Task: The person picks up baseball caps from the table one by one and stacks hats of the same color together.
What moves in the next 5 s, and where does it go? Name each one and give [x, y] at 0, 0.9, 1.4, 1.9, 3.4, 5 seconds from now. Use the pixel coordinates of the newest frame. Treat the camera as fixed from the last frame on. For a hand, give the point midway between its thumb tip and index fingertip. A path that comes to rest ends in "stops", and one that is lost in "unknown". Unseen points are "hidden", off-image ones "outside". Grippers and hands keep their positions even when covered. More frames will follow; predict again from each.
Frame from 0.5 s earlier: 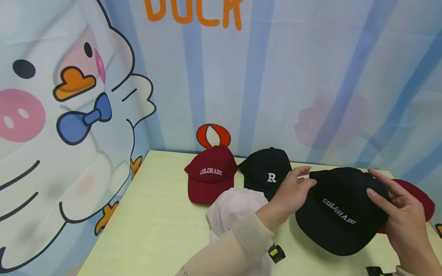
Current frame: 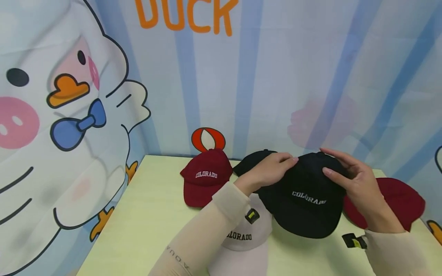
black COLORADO baseball cap: [307, 195] [281, 174] [274, 178] [273, 180] [268, 171] [268, 171]
dark red COLORADO baseball cap: [394, 202] [394, 202] [394, 202] [394, 202] [394, 202] [380, 200]
left hand: [291, 161] [261, 149] [261, 152] [268, 159] [308, 166] [343, 211]
right hand: [316, 158] [282, 148] [275, 152] [274, 159] [323, 178] [397, 204]

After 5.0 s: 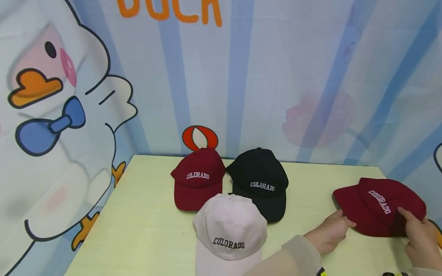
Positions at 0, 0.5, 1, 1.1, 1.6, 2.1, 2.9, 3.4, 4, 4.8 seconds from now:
dark red COLORADO baseball cap: [380, 205] [377, 207] [363, 196] [361, 194] [323, 200] [279, 205] [232, 188] [208, 166] [194, 172] [198, 179]
left hand: [339, 212] [342, 223] unknown

